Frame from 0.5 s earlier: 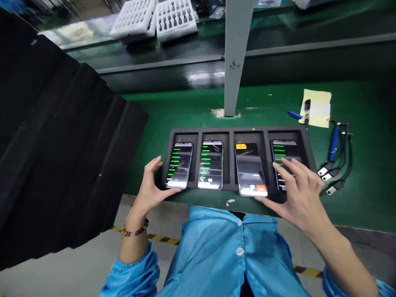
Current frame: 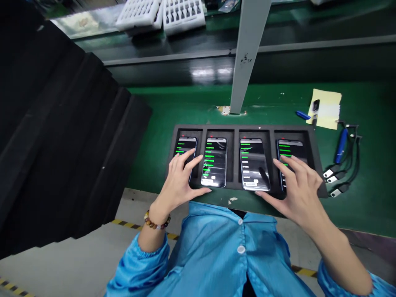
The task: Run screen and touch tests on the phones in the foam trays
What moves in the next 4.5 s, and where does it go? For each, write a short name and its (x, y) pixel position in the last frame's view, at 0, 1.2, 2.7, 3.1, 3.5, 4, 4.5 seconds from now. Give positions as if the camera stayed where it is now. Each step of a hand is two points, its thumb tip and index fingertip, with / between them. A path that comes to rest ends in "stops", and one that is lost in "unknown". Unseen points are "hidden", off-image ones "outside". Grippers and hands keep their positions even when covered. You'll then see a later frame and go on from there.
short black USB adapter cable: (355, 169) hidden hidden outside (334, 232) (303, 212) (309, 213)
left hand: (210, 188)/(202, 155) (260, 143)/(253, 135) (278, 185)/(298, 181) (275, 172)/(293, 164) (278, 192)/(300, 189) (295, 152)/(296, 143) (297, 152)/(294, 144)
right hand: (259, 188)/(275, 160) (333, 132)/(321, 133) unknown

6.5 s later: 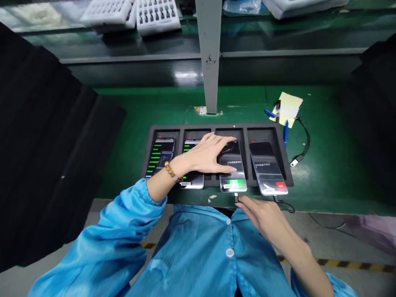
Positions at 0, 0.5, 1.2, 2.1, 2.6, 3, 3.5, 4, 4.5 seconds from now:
short black USB adapter cable: (308, 138) (308, 138) (305, 135) (235, 222) (197, 202) (197, 199) (197, 194) (194, 193) (201, 198)
left hand: (236, 172)/(238, 139) (237, 170)/(236, 139) (184, 147)/(191, 138) (193, 158)/(194, 140) (190, 174)/(194, 140) (190, 181)/(195, 141) (194, 161)/(192, 135) (197, 157)/(194, 135) (140, 149)/(143, 142)
right hand: (239, 204)/(241, 207) (237, 199)/(240, 203) (302, 114)/(304, 121) (224, 231)/(222, 226) (192, 207)/(191, 207) (192, 204)/(192, 204) (193, 199)/(193, 199) (189, 200)/(190, 196) (284, 185)/(294, 170)

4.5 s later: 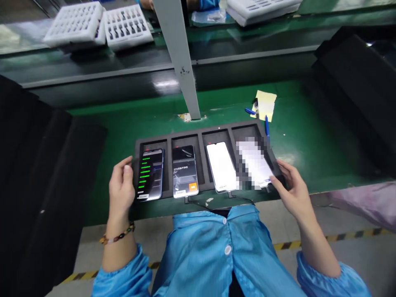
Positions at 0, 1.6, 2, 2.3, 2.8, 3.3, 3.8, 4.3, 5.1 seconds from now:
short black USB adapter cable: (269, 189) (269, 189) (269, 189) (269, 189) (269, 189) (269, 189) (269, 189) (269, 198) (281, 220)
left hand: (127, 166)/(131, 158) (128, 177)/(131, 167) (204, 185)/(204, 171) (219, 186)/(217, 166) (189, 205)/(190, 192) (186, 207)/(188, 193) (183, 192)/(181, 172) (184, 211)/(187, 216) (149, 202)/(161, 204)
right hand: (273, 177)/(279, 161) (277, 171)/(269, 155) (272, 175)/(266, 160) (275, 178)/(268, 163) (265, 181)/(256, 167) (276, 175)/(269, 160) (274, 171)/(267, 157) (259, 200)/(267, 195) (267, 219)/(270, 215)

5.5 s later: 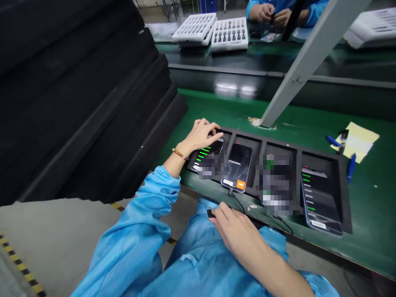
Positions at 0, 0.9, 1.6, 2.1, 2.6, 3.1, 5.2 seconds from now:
short black USB adapter cable: (212, 214) (195, 180) (196, 179) (196, 175) (194, 176) (197, 177) (211, 184)
left hand: (222, 134)/(221, 130) (212, 143)/(215, 132) (205, 148)/(213, 131) (204, 152)/(213, 132) (211, 141)/(215, 130) (209, 142)/(213, 123) (211, 175)/(209, 175)
right hand: (210, 217)/(214, 220) (194, 185)/(202, 194) (194, 184)/(202, 193) (197, 180)/(202, 188) (196, 180)/(203, 189) (203, 182)/(202, 188) (339, 233)/(342, 229)

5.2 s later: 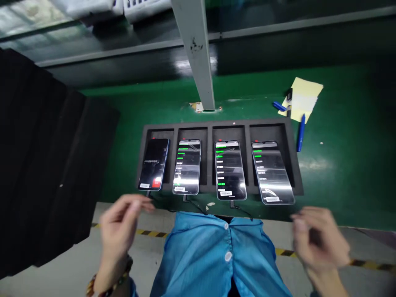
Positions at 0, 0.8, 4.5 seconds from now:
short black USB adapter cable: (244, 211) (233, 214) (339, 139)
short black USB adapter cable: (196, 206) (201, 212) (320, 140)
left hand: (146, 198)/(150, 195) (194, 203)/(196, 209) (142, 193)/(151, 196)
right hand: (285, 212)/(287, 209) (225, 218)/(228, 218) (309, 196)/(299, 173)

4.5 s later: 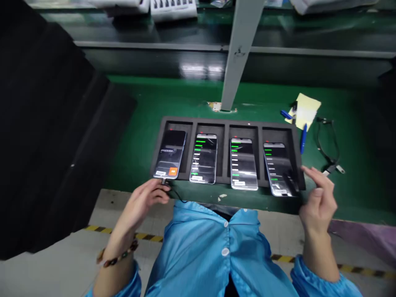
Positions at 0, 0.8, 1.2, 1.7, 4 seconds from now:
left hand: (159, 179)/(164, 185) (186, 177)/(195, 169) (195, 179)/(203, 169) (161, 182)/(168, 183) (131, 119)/(124, 137)
right hand: (314, 189)/(305, 170) (261, 190)/(250, 174) (284, 196)/(269, 176) (246, 191)/(235, 173) unknown

